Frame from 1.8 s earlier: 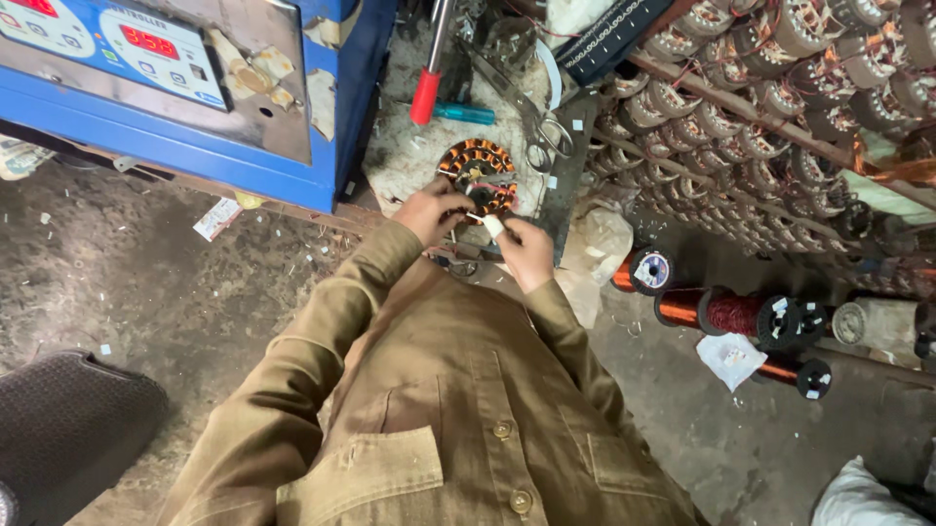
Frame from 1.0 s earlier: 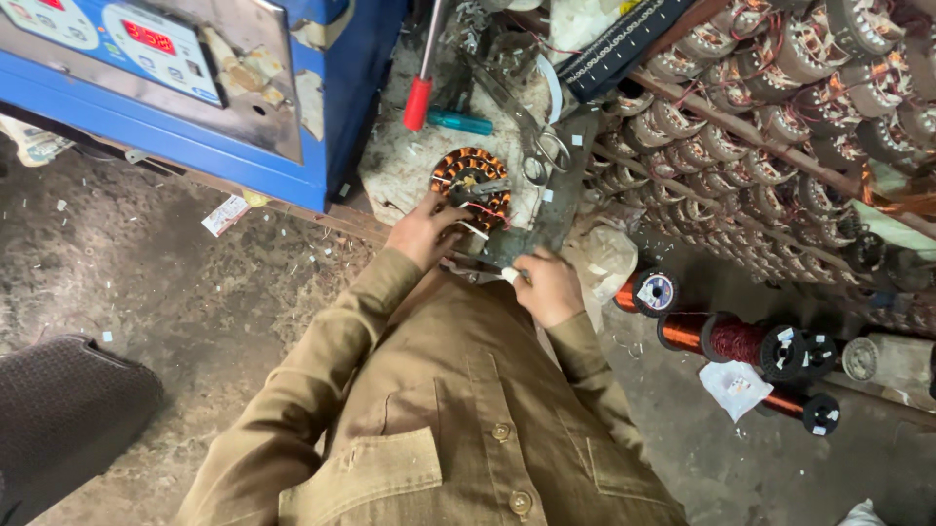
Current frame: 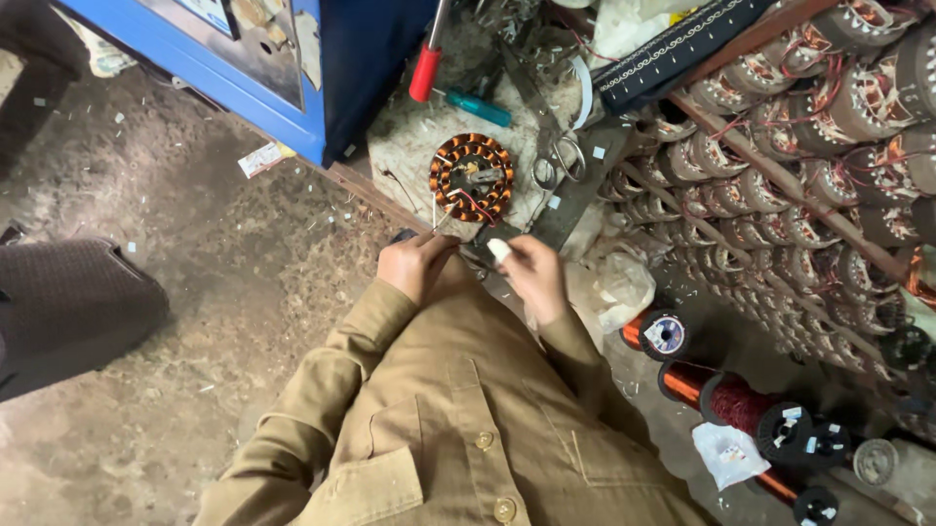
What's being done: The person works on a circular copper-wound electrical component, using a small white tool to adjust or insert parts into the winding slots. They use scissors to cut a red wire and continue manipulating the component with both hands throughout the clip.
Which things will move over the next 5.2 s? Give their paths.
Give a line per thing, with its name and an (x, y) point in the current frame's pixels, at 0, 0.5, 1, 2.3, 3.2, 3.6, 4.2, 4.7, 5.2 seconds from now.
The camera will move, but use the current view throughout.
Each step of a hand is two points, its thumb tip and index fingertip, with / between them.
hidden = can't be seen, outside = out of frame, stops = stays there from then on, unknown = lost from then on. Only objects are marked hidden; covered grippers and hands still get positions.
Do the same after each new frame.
left hand: (451, 253)/(455, 244) (447, 280)/(451, 269) (455, 280)/(455, 266) (446, 249)/(443, 240) (463, 244)/(447, 237) (466, 244)/(453, 239) (453, 243)/(454, 226) (469, 251)/(452, 230) (450, 259)/(447, 236)
right hand: (501, 253)/(500, 239) (467, 254)/(459, 249) (494, 261)/(468, 257) (472, 239)/(476, 235) (477, 212)/(468, 200) (476, 212)/(467, 196) (473, 213)/(464, 200) (477, 213)/(461, 205) (487, 211)/(466, 199)

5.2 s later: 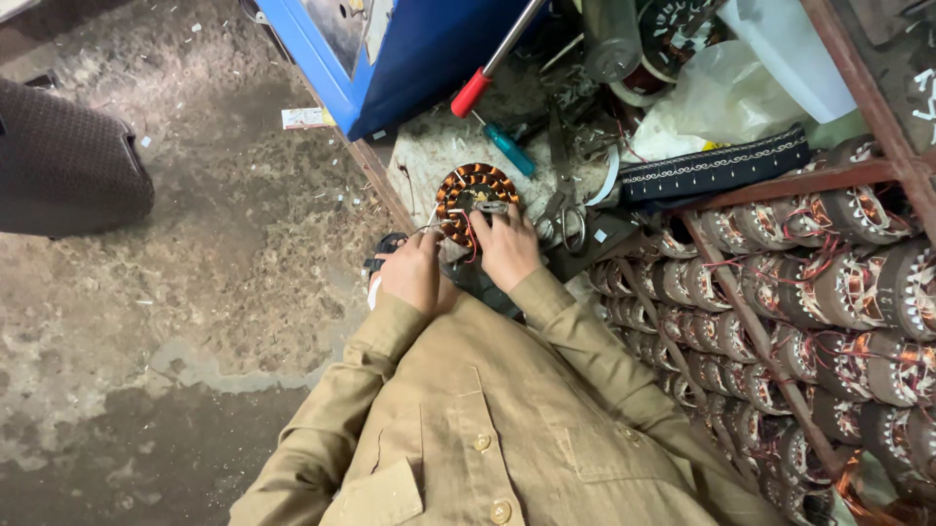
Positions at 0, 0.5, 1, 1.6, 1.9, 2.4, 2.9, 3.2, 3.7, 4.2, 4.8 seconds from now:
left hand: (435, 258)/(441, 235) (437, 245)/(452, 227) (452, 246)/(462, 233) (445, 240)/(445, 230) (446, 236)/(442, 226) (452, 228)/(443, 227) (442, 230)/(453, 219) (441, 238)/(449, 226) (446, 233)/(445, 224) (464, 230)/(464, 224) (466, 222)/(462, 211)
right hand: (488, 232)/(474, 212) (503, 234)/(497, 211) (534, 211)/(546, 189) (556, 202)/(573, 192) (565, 196)/(580, 189) (569, 196)/(580, 190) (552, 191)/(562, 184) (555, 177)/(566, 173) (569, 171)/(581, 167) (534, 150)/(537, 144) (509, 179)/(510, 172)

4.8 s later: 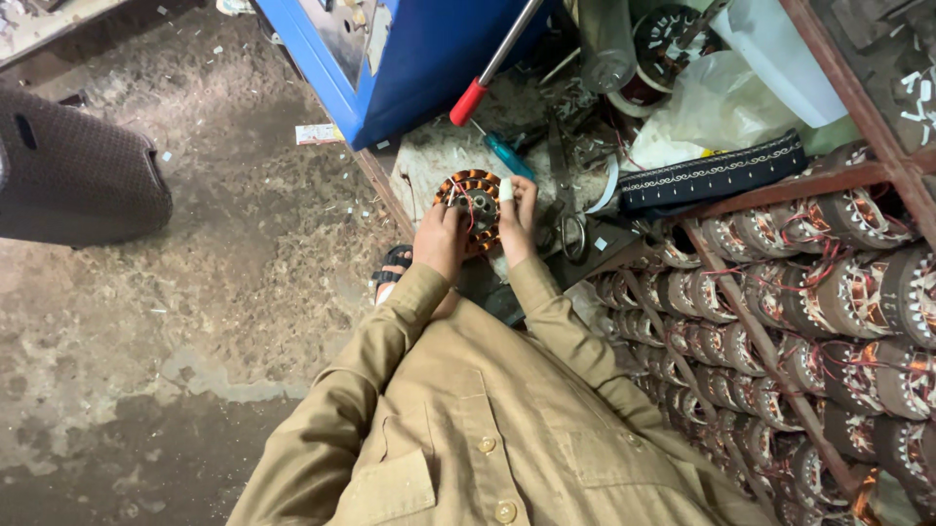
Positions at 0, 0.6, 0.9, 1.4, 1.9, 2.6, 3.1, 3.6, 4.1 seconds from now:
copper-wound stator with lead wires: (474, 210) (469, 208) (471, 208) (466, 209) (463, 215) (460, 185) (469, 183) (470, 193) (467, 201)
left hand: (463, 228)/(459, 217) (458, 218)/(450, 213) (461, 221)/(452, 213) (416, 227)/(413, 214) (431, 230)/(413, 217) (417, 234)/(428, 227) (395, 228)/(407, 225) (387, 207)/(404, 216) (440, 197)/(450, 200)
right hand: (507, 187)/(509, 181) (512, 185)/(509, 180) (510, 186)/(510, 180) (509, 188)/(507, 183) (498, 198)/(502, 181) (465, 268)/(467, 262) (449, 236)/(455, 225) (427, 259)/(431, 253) (425, 252)/(430, 245)

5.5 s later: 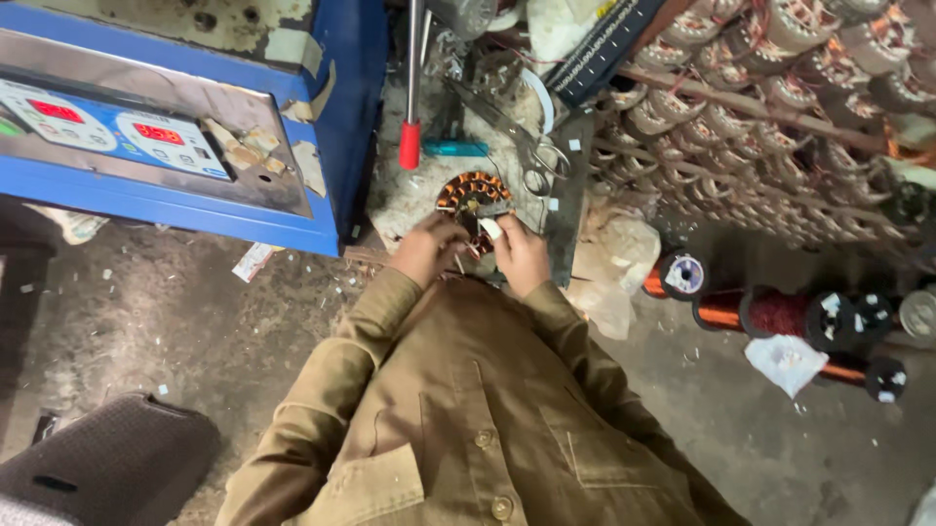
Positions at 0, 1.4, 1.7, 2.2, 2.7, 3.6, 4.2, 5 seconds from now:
left hand: (466, 249)/(467, 231) (465, 262)/(461, 261) (469, 264)/(461, 258) (477, 258)/(465, 263) (468, 263)/(467, 249) (459, 265)/(460, 255) (468, 240)/(462, 240) (466, 248)/(460, 237)
right hand: (494, 233)/(496, 225) (537, 188)/(530, 204) (530, 188)/(525, 206) (518, 192)/(511, 199) (518, 188)/(509, 190) (518, 170)/(508, 174) (503, 202)/(499, 184) (499, 205)/(494, 185)

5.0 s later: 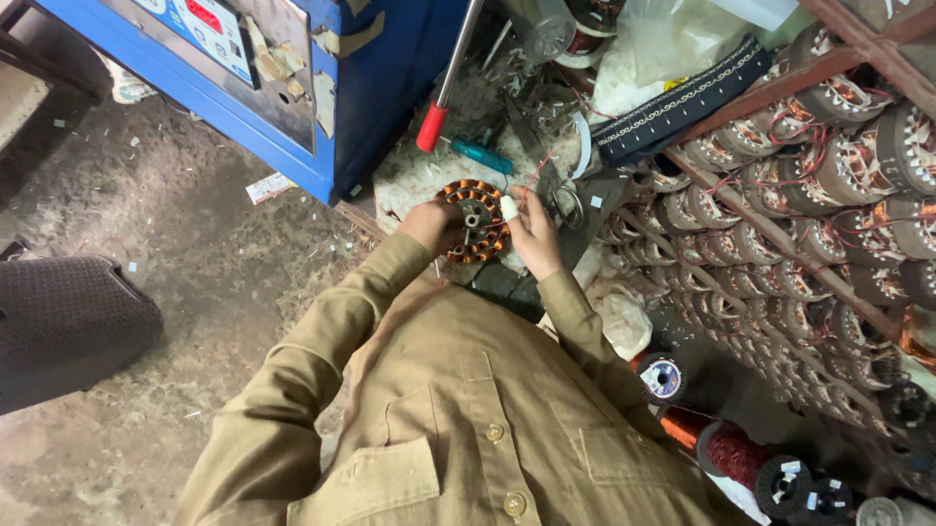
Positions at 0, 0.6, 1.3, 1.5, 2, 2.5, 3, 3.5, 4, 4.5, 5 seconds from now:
copper-wound stator with lead wires: (472, 221) (476, 218) (465, 222) (465, 222) (460, 224) (465, 231) (464, 232) (466, 230) (459, 228) (448, 216) (452, 222)
left hand: (461, 237)/(460, 225) (442, 269)/(434, 261) (381, 314)/(392, 299) (356, 300)/(362, 293) (421, 245)/(430, 235) (416, 229)/(429, 211) (451, 228)/(453, 232) (452, 236)/(457, 235) (456, 239)/(454, 225) (450, 224)/(449, 212) (453, 267)/(443, 251)
right hand: (508, 210)/(512, 190) (523, 212)/(529, 193) (408, 304)/(390, 281) (391, 306)/(392, 290) (445, 285)/(435, 285) (437, 288)/(430, 290) (425, 280)/(420, 283) (433, 269)/(430, 268) (428, 271)/(435, 267) (453, 230)/(459, 220) (459, 238)/(461, 229)

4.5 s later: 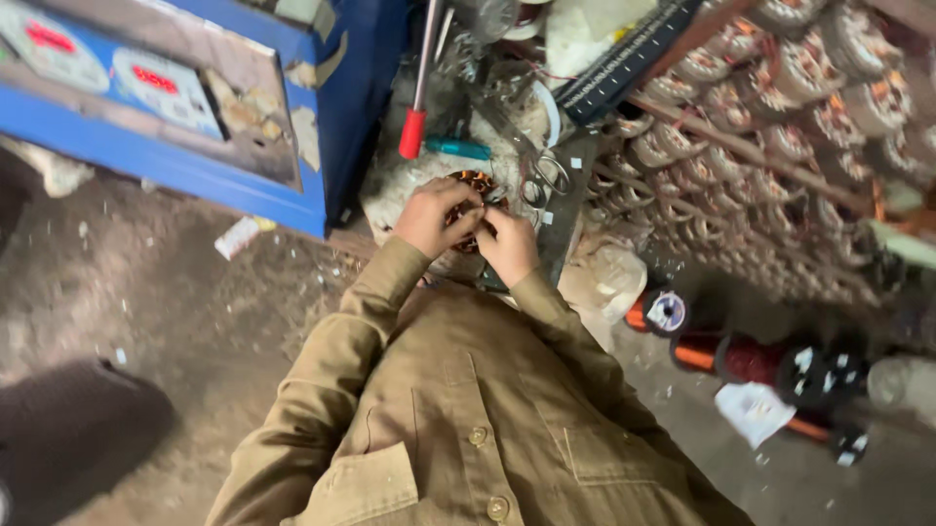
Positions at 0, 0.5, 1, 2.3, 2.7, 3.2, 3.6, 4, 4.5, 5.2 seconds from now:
left hand: (476, 215)/(472, 203) (482, 258)/(469, 245) (490, 257)/(474, 233) (487, 271)/(483, 251) (473, 271)/(467, 254) (454, 263)/(450, 260) (456, 256)/(449, 260) (463, 261)/(447, 271) (453, 258)/(440, 263) (463, 260)/(457, 266)
right hand: (474, 223)/(477, 211) (482, 228)/(481, 219) (490, 221)/(489, 226) (495, 224)/(483, 231) (495, 226)/(485, 228) (515, 225)/(502, 225) (530, 220)/(516, 218) (529, 218)/(517, 215) (489, 241)/(484, 234) (502, 234)/(496, 227)

